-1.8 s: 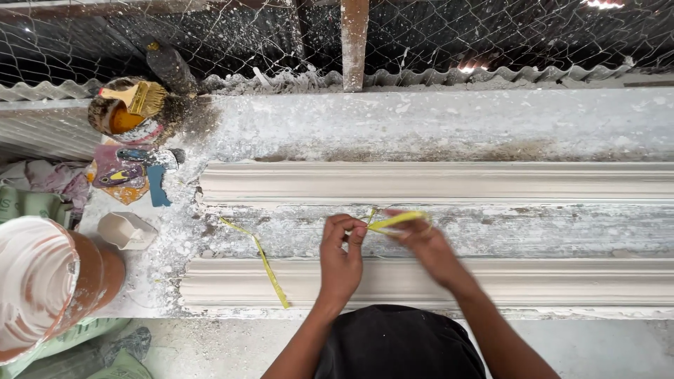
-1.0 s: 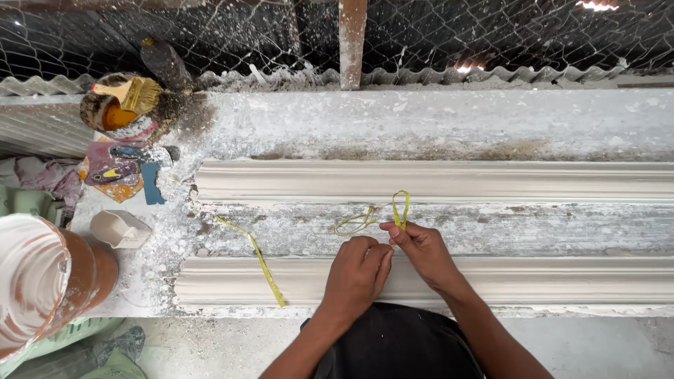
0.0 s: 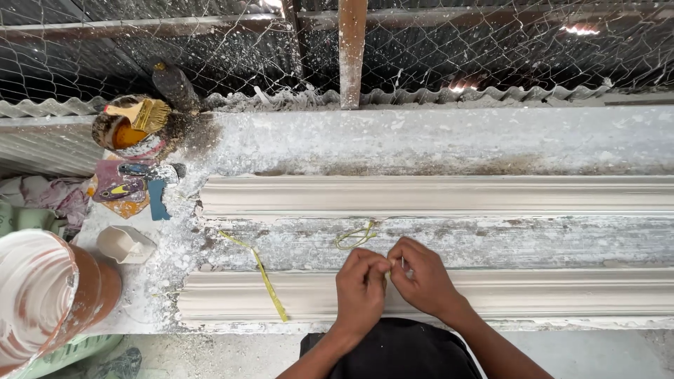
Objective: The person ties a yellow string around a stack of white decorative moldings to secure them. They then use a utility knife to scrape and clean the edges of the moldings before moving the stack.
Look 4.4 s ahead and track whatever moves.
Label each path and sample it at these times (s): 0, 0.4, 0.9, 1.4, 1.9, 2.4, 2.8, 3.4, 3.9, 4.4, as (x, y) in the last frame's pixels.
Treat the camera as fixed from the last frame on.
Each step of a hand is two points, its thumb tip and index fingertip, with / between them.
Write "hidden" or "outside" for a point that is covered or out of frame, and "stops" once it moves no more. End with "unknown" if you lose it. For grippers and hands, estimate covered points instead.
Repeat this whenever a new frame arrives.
yellow string: (388, 273) (392, 243) (391, 232) (382, 239) (383, 233) (378, 247) (369, 253) (329, 264) (305, 278) (302, 247)
left hand: (385, 263)/(389, 266) (384, 231)/(388, 233) (386, 242)/(389, 236) (380, 239)/(383, 241) (380, 238)/(384, 238) (386, 244)/(385, 241) (367, 257)/(362, 243) (307, 269)/(317, 272) (272, 268)/(268, 293) (264, 255)/(273, 257)
right hand: (390, 267)/(389, 267) (395, 242)/(404, 233) (397, 239)/(401, 236) (386, 239)/(384, 233) (386, 239)/(386, 234) (393, 235)/(394, 233) (394, 239)/(393, 236) (316, 266)/(321, 268) (337, 270)/(340, 279) (341, 237)/(335, 236)

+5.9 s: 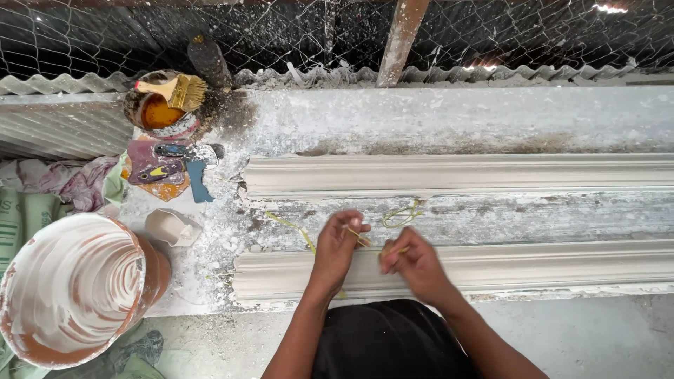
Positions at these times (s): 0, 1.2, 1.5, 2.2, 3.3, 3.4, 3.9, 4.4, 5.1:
yellow string: (369, 243) (403, 216) (407, 216) hidden hidden hidden hidden hidden hidden
yellow string: (303, 234) (303, 234) (308, 230) (400, 260) (403, 242) (416, 267) (398, 232) (410, 215) (376, 229)
left hand: (358, 222)/(359, 223) (332, 236)/(328, 230) (325, 242)/(322, 242) (386, 274)/(397, 271) (383, 236)/(379, 224) (374, 234)/(381, 208) (360, 235)/(364, 234) (383, 237)/(382, 240) (395, 272)/(397, 269)
right hand: (383, 262)/(392, 262) (411, 212)/(407, 215) (416, 212)/(428, 201) (425, 195)/(418, 203) (396, 214)/(382, 219) (386, 225)/(375, 229) (408, 223)/(394, 216) (390, 228)/(374, 227) (394, 261)/(382, 261)

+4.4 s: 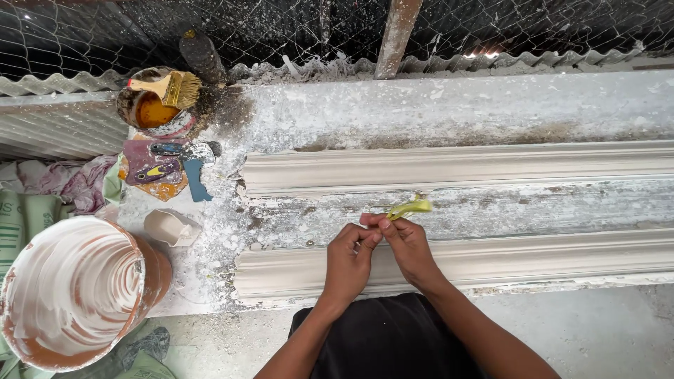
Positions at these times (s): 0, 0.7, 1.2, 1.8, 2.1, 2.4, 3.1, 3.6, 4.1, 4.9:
yellow string: (402, 211) (368, 227) (373, 239) (379, 255) (387, 247) (380, 237) (368, 247) (372, 239) (367, 249) (380, 237)
left hand: (377, 233)/(376, 237) (388, 270)/(390, 267) (390, 278)/(394, 283) (373, 235)/(379, 242) (380, 239)/(380, 239) (376, 242)/(379, 239) (365, 248)/(369, 246) (369, 241)/(372, 243) (375, 245)/(376, 247) (362, 246)/(368, 254)
right hand: (383, 224)/(367, 223) (390, 256)/(377, 257) (394, 282)/(390, 286) (382, 247)/(379, 242) (391, 249)/(398, 244) (383, 241)/(392, 238) (375, 244)/(368, 237) (375, 247)/(373, 239) (381, 244)/(383, 236) (387, 240)/(383, 253)

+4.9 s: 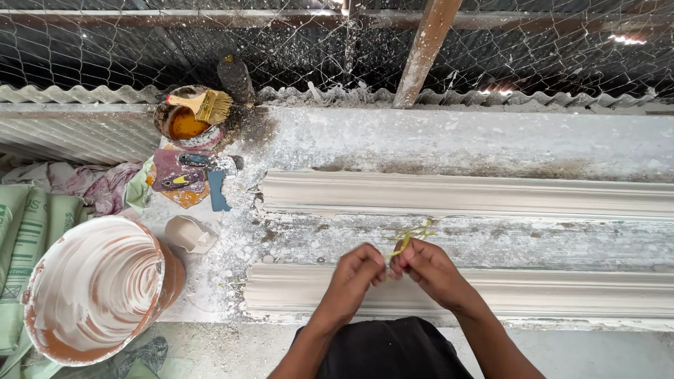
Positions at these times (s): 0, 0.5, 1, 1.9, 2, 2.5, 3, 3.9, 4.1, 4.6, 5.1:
yellow string: (398, 248) (388, 251) (397, 253) (400, 252) (378, 257) (409, 263) (413, 271) (421, 232) hidden hidden hidden
looped yellow string: (417, 231) (417, 231) (417, 231) (417, 231) (417, 231) (417, 231) (417, 231) (417, 231) (430, 234) (436, 230) (452, 217)
left hand: (380, 256)/(384, 265) (381, 265)/(387, 266) (388, 270)/(400, 266) (389, 254)/(382, 257) (372, 234)/(365, 236) (401, 274)/(410, 283) (392, 248)/(387, 247) (410, 235)/(409, 229) (416, 236)/(418, 228) (452, 232)/(447, 212) (465, 216)/(462, 203)
right hand: (403, 252)/(398, 265) (402, 249)/(392, 247) (413, 238)/(406, 243) (419, 246)/(421, 247) (394, 266)/(401, 266) (421, 249)/(422, 252) (423, 277)/(426, 278) (432, 236)/(437, 235) (444, 236)/(448, 219) (445, 244)/(440, 207) (454, 234)/(457, 195)

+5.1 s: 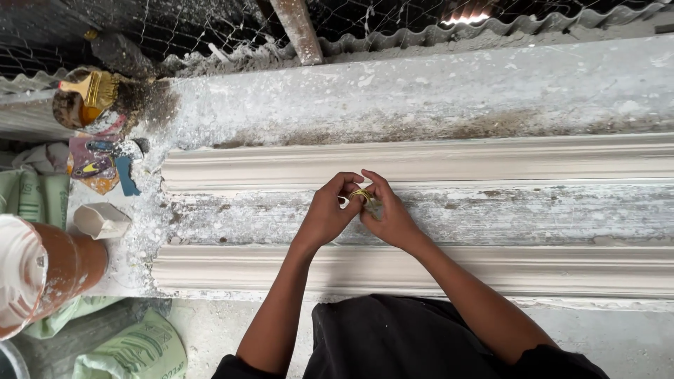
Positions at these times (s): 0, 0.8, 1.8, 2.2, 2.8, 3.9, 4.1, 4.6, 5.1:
looped yellow string: (360, 196) (405, 180) outside outside hidden hidden hidden hidden hidden
plaster-coated orange bucket: (37, 268) (37, 268) (37, 268) (37, 268) (37, 268) (59, 334) (44, 343) (39, 213) (75, 201)
white plastic scoop: (101, 221) (101, 221) (101, 221) (101, 221) (101, 221) (80, 283) (40, 343) outside outside
left hand: (360, 198)/(360, 182) (400, 167)/(401, 147) unknown
right hand: (359, 215)/(365, 171) (415, 201)/(413, 206) outside outside (372, 222)/(369, 217) (111, 299)/(118, 255) (83, 350)/(71, 313) (193, 290)/(197, 271) (196, 281)/(196, 263)

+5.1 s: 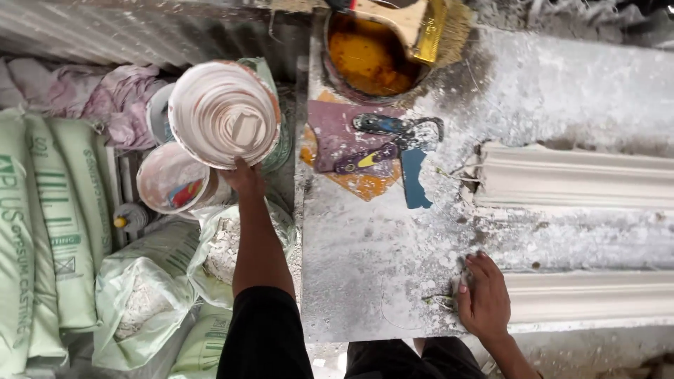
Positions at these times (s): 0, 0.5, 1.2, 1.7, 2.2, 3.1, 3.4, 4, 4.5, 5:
plaster-coated orange bucket: (224, 115) (290, 175) (290, 175) (290, 175) (290, 175) (290, 175) (290, 175) (290, 175) (290, 175) hidden
purple and yellow handled putty knife: (369, 159) (379, 159) (369, 263) (385, 289) (338, 262) (504, 335) (498, 320) (431, 337) (376, 351) (407, 353)
blue plastic profile scraper: (414, 179) (414, 179) (414, 179) (414, 179) (414, 179) (405, 198) (370, 203) (370, 203) (370, 203) hidden
left hand: (239, 157)/(216, 156) (366, 171)/(362, 150) (361, 265)/(345, 236) (368, 274)/(360, 248) (341, 257)/(327, 235) (389, 174)/(377, 178) (374, 182)/(363, 176) (302, 283)/(284, 268) (371, 354)/(359, 332) (388, 348)/(383, 330)
right hand: (464, 283)/(467, 262) (449, 279)/(452, 259) (360, 229)/(354, 248) (372, 255)/(384, 274) (352, 259)/(337, 238) (485, 333)/(487, 315) (478, 316)/(480, 297) (418, 305)/(417, 285) (398, 308)/(396, 301) (395, 303)/(387, 303)

